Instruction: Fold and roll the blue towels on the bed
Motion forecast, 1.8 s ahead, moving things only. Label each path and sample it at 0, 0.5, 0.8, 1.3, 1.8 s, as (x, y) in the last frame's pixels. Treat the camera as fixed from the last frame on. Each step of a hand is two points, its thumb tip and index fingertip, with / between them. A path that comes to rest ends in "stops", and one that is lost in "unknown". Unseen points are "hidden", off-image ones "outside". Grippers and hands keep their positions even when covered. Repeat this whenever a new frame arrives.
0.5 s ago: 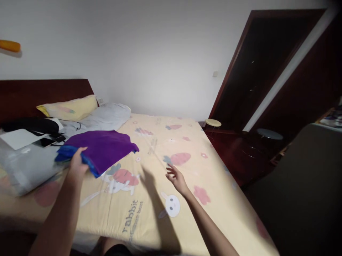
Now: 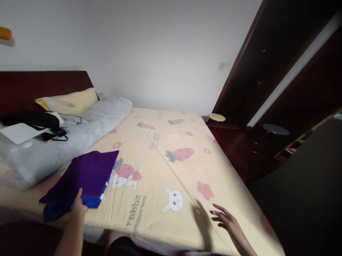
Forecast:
stack of blue towels: (64, 206) (78, 216) stops
purple towel: (85, 176) (89, 179) (89, 179) (87, 181) (110, 181)
left hand: (89, 185)/(91, 187) (93, 199)/(74, 208) (110, 194)/(106, 189) (102, 197)/(102, 199) (137, 165)/(138, 165)
right hand: (215, 209)/(212, 205) (226, 225)/(221, 223) (234, 232)/(227, 231) (240, 245)/(233, 240) unknown

